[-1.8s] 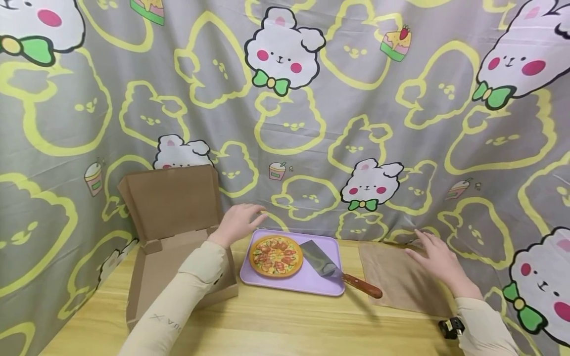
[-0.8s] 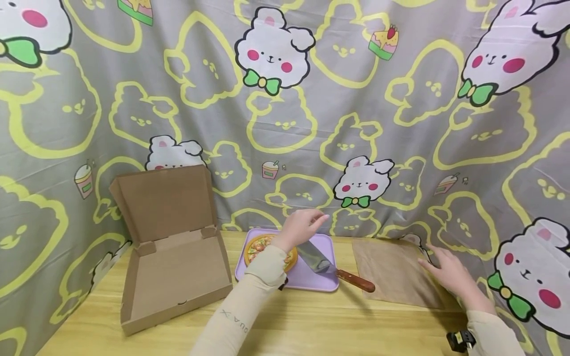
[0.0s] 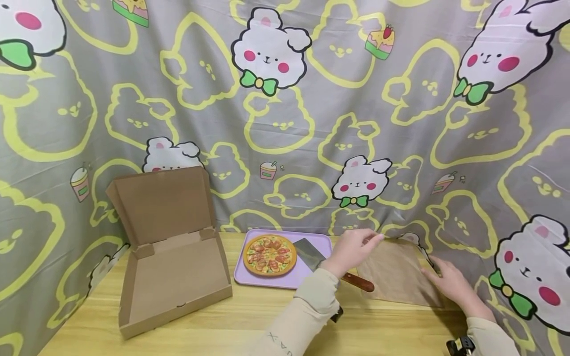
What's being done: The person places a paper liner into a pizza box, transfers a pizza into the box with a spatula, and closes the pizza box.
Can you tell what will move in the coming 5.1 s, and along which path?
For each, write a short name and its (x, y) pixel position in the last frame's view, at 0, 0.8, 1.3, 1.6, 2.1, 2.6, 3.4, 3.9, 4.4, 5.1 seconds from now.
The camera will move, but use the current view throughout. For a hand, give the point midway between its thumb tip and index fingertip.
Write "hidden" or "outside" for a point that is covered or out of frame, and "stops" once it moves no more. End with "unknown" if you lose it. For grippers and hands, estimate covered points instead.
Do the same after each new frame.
brown paper liner: (395, 271) (395, 271) (395, 271) (395, 271) (398, 269) (401, 265) (409, 260) (414, 254) (414, 250) (408, 238)
left hand: (386, 239) (426, 277) (408, 284) (398, 284) (402, 287) (410, 285) (397, 259) (381, 255) (382, 254) (365, 239)
right hand: (430, 265) (431, 266) (429, 270) (429, 270) (434, 271) (448, 266) (454, 254) (461, 249) (463, 247) (456, 243)

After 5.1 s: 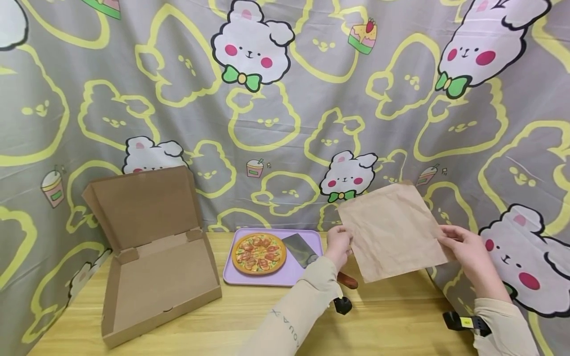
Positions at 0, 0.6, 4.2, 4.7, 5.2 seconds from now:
brown paper liner: (394, 231) (364, 220) (161, 280) stops
left hand: (353, 233) (326, 218) (116, 273) (121, 275) (130, 255)
right hand: (440, 234) (408, 229) (202, 269) (200, 271) (183, 275)

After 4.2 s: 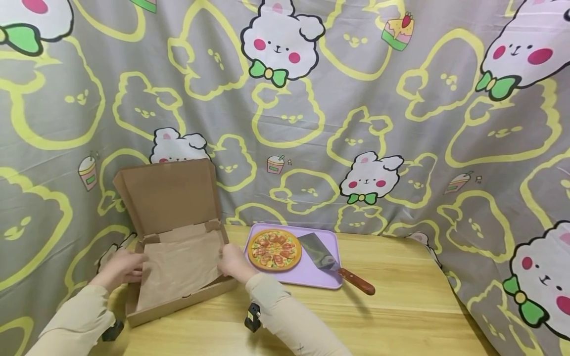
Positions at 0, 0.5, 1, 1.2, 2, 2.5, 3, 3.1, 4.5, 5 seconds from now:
left hand: (140, 259) (144, 261) (153, 242) (156, 242) (156, 237) (154, 240) (154, 255) (159, 259) (158, 254) (161, 238)
right hand: (220, 261) (218, 264) (202, 267) (193, 281) (199, 285) (199, 264) (192, 247) (193, 251) (202, 241) (225, 229)

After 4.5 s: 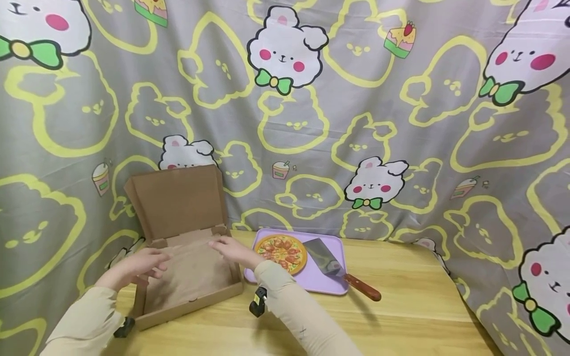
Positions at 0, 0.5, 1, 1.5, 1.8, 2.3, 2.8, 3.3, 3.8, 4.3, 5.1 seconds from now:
metal spatula with wooden handle: (338, 271) (338, 271) (338, 271) (338, 271) (338, 271) (338, 271) (338, 271) (333, 270) (336, 270) (336, 266) (333, 253)
left hand: (166, 257) (169, 241) (193, 231) (224, 233) (239, 238) (253, 242) (258, 243) (255, 244) (257, 245) (257, 245) (276, 243)
right hand: (209, 245) (231, 233) (260, 226) (285, 227) (303, 230) (330, 239) (349, 260) (356, 282) (357, 288) (360, 285) (361, 274)

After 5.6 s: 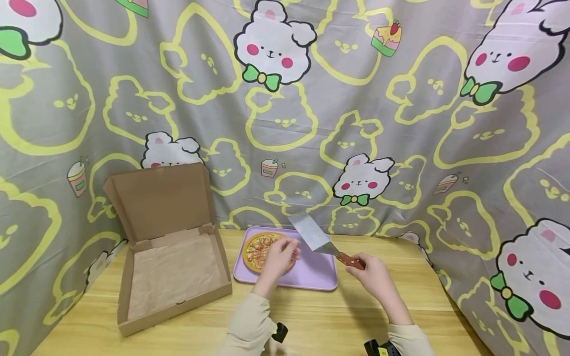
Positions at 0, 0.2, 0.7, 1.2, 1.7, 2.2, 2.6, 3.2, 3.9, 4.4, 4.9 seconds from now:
metal spatula with wooden handle: (328, 247) (326, 246) (318, 248) (313, 249) (310, 248) (309, 244) (314, 243) (335, 234) (343, 235) (344, 242) (344, 249)
left hand: (299, 244) (308, 251) (315, 258) (312, 257) (309, 256) (309, 254) (315, 256) (297, 244) (257, 242) (246, 243) (244, 246)
right hand: (350, 267) (349, 266) (343, 267) (337, 268) (334, 268) (333, 263) (340, 260) (362, 254) (370, 254) (371, 259) (372, 263)

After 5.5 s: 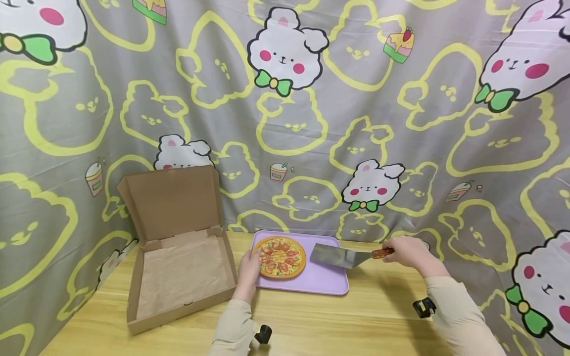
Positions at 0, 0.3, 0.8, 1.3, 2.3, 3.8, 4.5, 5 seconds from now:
metal spatula with wooden handle: (356, 258) (356, 259) (349, 257) (345, 253) (320, 258) (308, 256) (308, 256) (314, 253)
right hand: (386, 262) (386, 260) (379, 255) (375, 246) (347, 258) (326, 259) (327, 258) (334, 258)

